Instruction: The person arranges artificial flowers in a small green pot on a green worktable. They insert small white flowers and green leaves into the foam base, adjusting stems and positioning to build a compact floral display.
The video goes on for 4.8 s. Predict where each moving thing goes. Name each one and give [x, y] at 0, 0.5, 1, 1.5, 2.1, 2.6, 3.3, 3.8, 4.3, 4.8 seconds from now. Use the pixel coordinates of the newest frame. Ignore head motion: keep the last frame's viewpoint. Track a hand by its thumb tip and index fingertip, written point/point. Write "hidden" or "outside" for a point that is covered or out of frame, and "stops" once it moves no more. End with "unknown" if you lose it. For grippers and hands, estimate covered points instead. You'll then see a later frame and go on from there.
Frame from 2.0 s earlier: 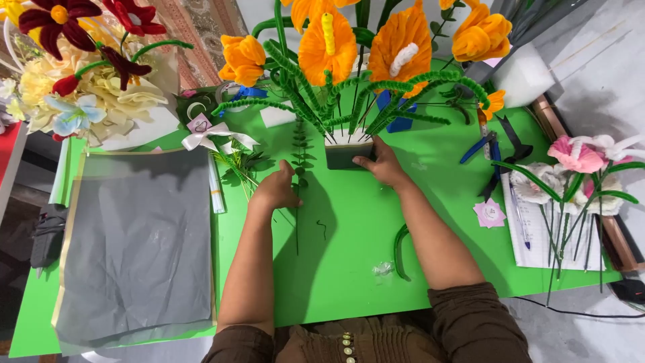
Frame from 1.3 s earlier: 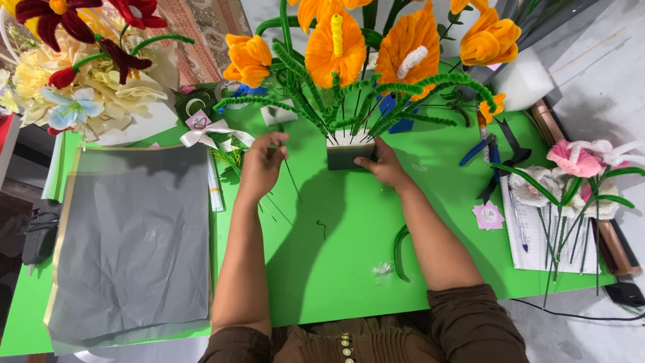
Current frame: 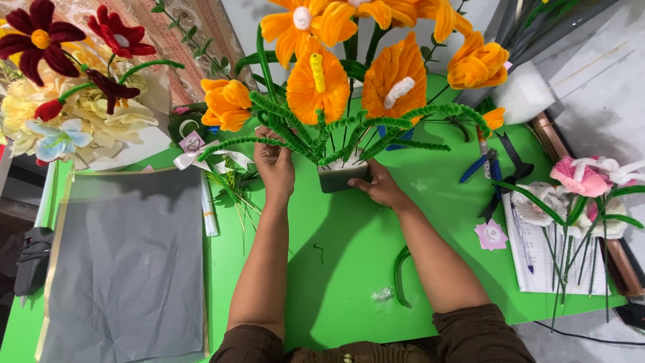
eucalyptus leaf stem: [210, 57] [218, 54] [212, 56] [210, 57] [218, 56] [222, 59] [223, 62] [237, 57] stops
left hand: [277, 139]/[276, 136] [285, 142]/[285, 137] [279, 138]/[278, 131] [282, 140]/[280, 139] [293, 148]/[291, 144] [299, 152]/[300, 148] [303, 155]/[304, 145] [304, 156]/[309, 144] [304, 156]/[310, 149] [301, 158]/[307, 143]

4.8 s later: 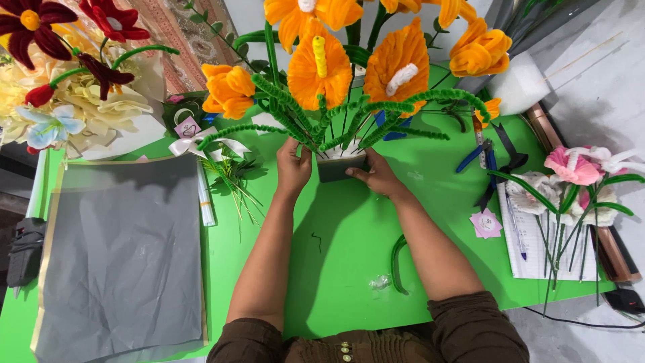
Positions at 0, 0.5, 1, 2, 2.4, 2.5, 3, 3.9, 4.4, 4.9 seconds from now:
eucalyptus leaf stem: [232, 45] [239, 48] [245, 48] [233, 45] [239, 47] [237, 46] [212, 28] stops
left hand: [300, 149]/[306, 134] [301, 151]/[307, 135] [309, 150]/[309, 153] [307, 149]/[310, 138] [306, 150]/[309, 138] [306, 151]/[310, 138] [306, 150]/[309, 135] [341, 173]/[320, 160] [355, 175]/[331, 166] [341, 170]/[323, 156]
right hand: [353, 172]/[356, 149] [352, 172]/[356, 149] [350, 171]/[353, 150] [351, 171]/[355, 149] [352, 170]/[357, 146] [352, 169]/[356, 146] [349, 171]/[356, 145] [347, 161]/[352, 143] [353, 157]/[356, 134] [347, 159]/[354, 140]

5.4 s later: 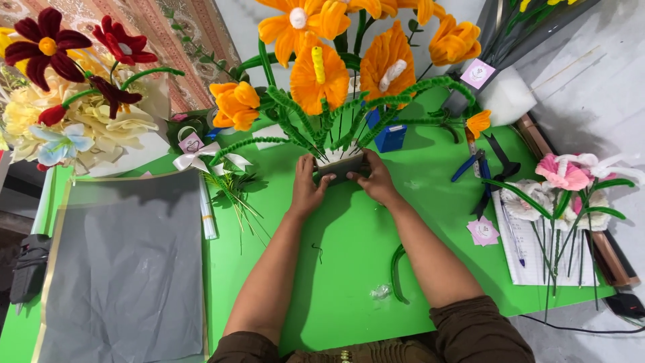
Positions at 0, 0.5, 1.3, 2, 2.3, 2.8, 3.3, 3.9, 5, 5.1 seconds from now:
left hand: [333, 175]/[318, 155] [325, 170]/[312, 150] [320, 171]/[312, 149] [331, 176]/[317, 153] [331, 175]/[315, 152] [330, 176]/[316, 154] [330, 177]/[315, 153] [330, 177]/[316, 153] [325, 173]/[314, 150] [324, 174]/[314, 150]
right hand: [344, 173]/[358, 149] [338, 183]/[354, 160] [339, 184]/[355, 152] [344, 169]/[359, 148] [344, 173]/[360, 146] [359, 153]/[361, 151] [353, 149]/[356, 146] [354, 150]/[355, 152] [342, 174]/[355, 147] [341, 173]/[355, 146]

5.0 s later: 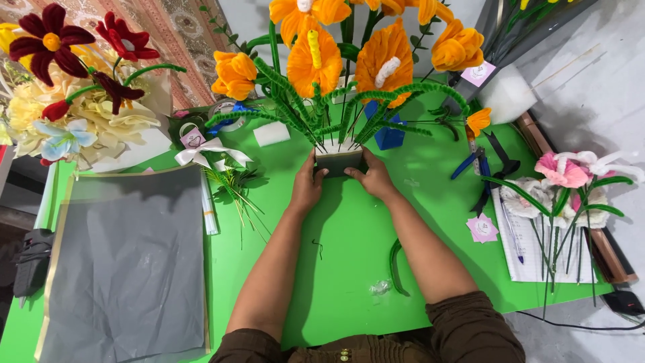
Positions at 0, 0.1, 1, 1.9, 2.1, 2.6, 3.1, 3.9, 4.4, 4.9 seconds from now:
white ribbon bow and pink tag on a stick: [207, 151] [207, 151] [207, 151] [207, 151] [207, 151] [207, 151] [208, 147] [196, 118] [268, 126] [272, 127]
left hand: [326, 171]/[314, 148] [325, 171]/[314, 147] [326, 171]/[315, 152] [316, 171]/[312, 151] [312, 174]/[310, 153] [239, 177]/[227, 168] [237, 189]/[217, 176] [225, 171]/[213, 158] [291, 175]/[289, 165] [271, 169]/[267, 159]

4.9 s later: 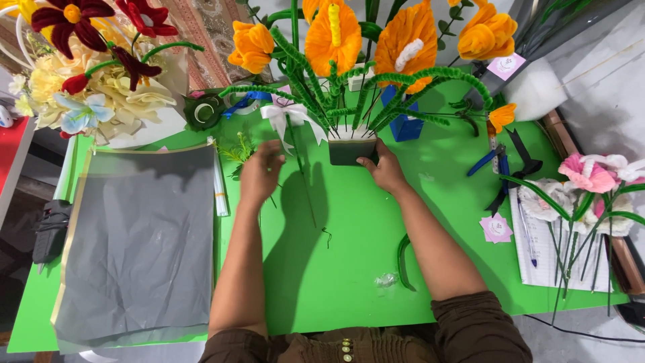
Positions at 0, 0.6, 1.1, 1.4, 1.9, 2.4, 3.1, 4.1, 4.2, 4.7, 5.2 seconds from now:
small white flower sprig with light green leaves: [238, 154] [238, 154] [239, 155] [243, 136] [248, 134] [250, 122] [294, 114] [303, 105] [302, 106] [307, 109] [309, 107]
small white flower sprig with light green leaves: [244, 156] [244, 156] [246, 159] [246, 143] [254, 146] [288, 167] stops
left hand: [283, 156]/[279, 146] [260, 178]/[248, 172] [263, 175]/[262, 176] [256, 173]/[258, 170] [261, 176]/[257, 166] [265, 165]/[255, 156] [330, 133]/[327, 135] [333, 126]/[332, 130] stops

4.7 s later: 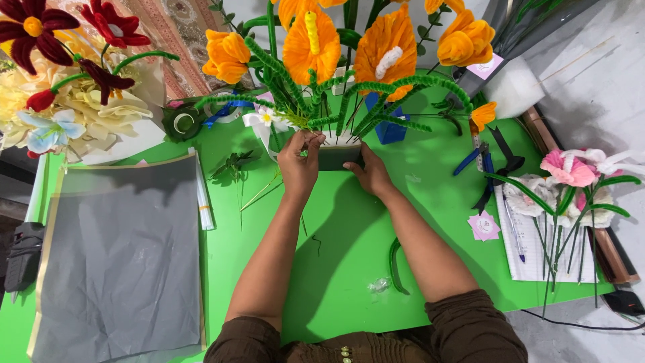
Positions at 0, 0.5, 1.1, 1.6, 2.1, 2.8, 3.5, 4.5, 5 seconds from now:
small white flower sprig with light green leaves: [288, 120] [291, 119] [291, 122] [294, 120] [309, 136] [304, 132] [309, 138] stops
small white flower sprig with light green leaves: [268, 187] [268, 187] [268, 187] [268, 187] [268, 187] [268, 187] [268, 187] [268, 187] [279, 179]
left hand: [321, 134]/[318, 140] [319, 133]/[318, 138] [322, 135]/[318, 139] [320, 135]/[318, 141] [327, 140]/[324, 141] [325, 140]/[320, 141] [325, 142]/[322, 142] [261, 192]/[258, 174] [263, 199]/[262, 185]

